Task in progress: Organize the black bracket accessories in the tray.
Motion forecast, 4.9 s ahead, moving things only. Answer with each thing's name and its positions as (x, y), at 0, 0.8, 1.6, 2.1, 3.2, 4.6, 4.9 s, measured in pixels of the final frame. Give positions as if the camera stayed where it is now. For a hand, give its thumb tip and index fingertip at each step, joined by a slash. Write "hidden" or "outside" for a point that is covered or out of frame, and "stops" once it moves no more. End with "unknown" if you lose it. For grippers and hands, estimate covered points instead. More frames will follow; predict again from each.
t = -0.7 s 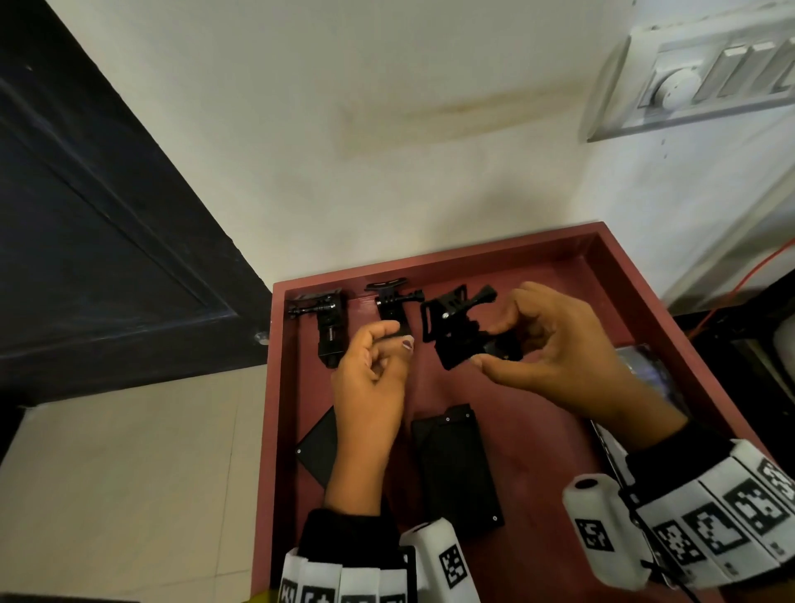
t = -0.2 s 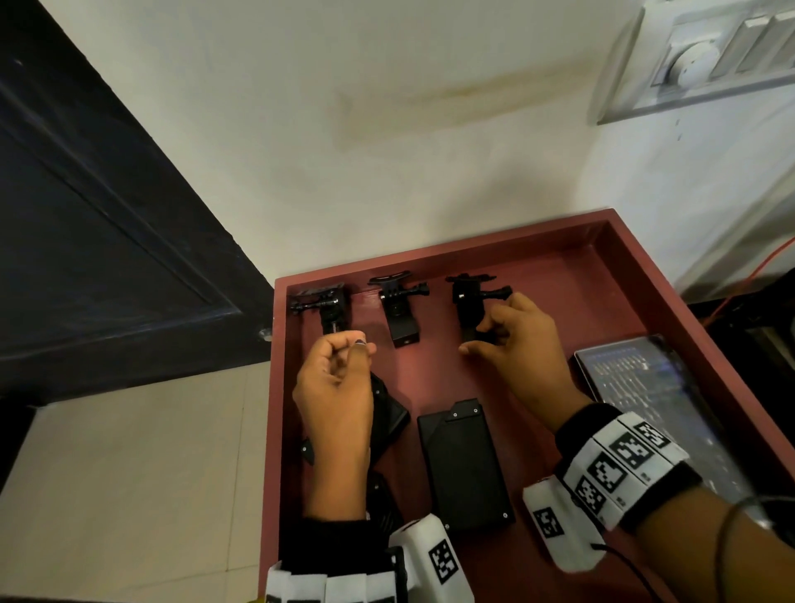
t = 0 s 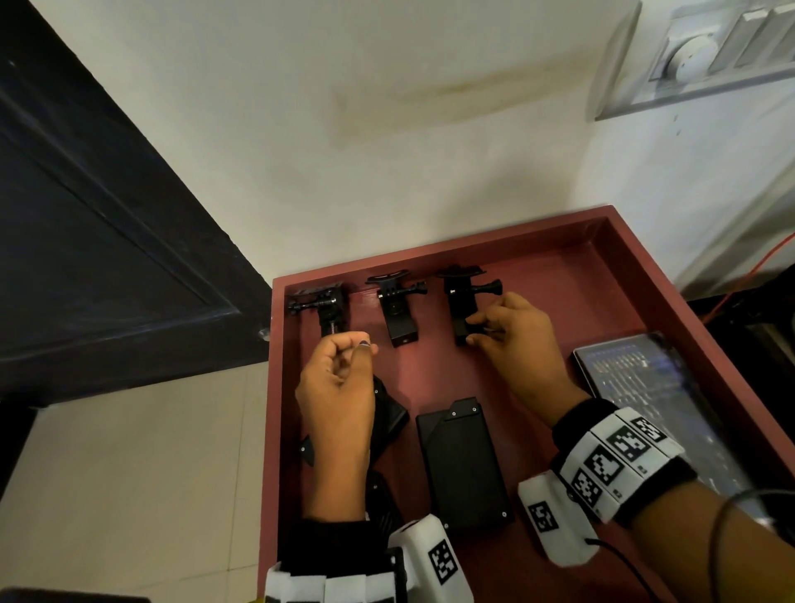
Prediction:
plain black rectangular case: (463, 466) (463, 466) (463, 466) (463, 466) (475, 452) (508, 421) (508, 421)
plain black rectangular case: (375, 424) (370, 420) (371, 417) (372, 419) (359, 424) (340, 431) (327, 440)
black vented case with white sticker: (380, 506) (380, 506) (380, 506) (380, 506) (380, 506) (430, 516) (429, 485)
left hand: (360, 345)/(370, 334) (371, 368)/(344, 351) (393, 373)/(347, 343) (398, 381)/(356, 345) (384, 450)/(319, 439) (377, 452)/(309, 457) (371, 463)/(306, 475)
right hand: (470, 339)/(468, 323) (473, 322)/(464, 309) (419, 385)/(390, 328) (462, 322)/(460, 304) (483, 518)/(455, 397) outside/(410, 462) (448, 546)/(401, 429)

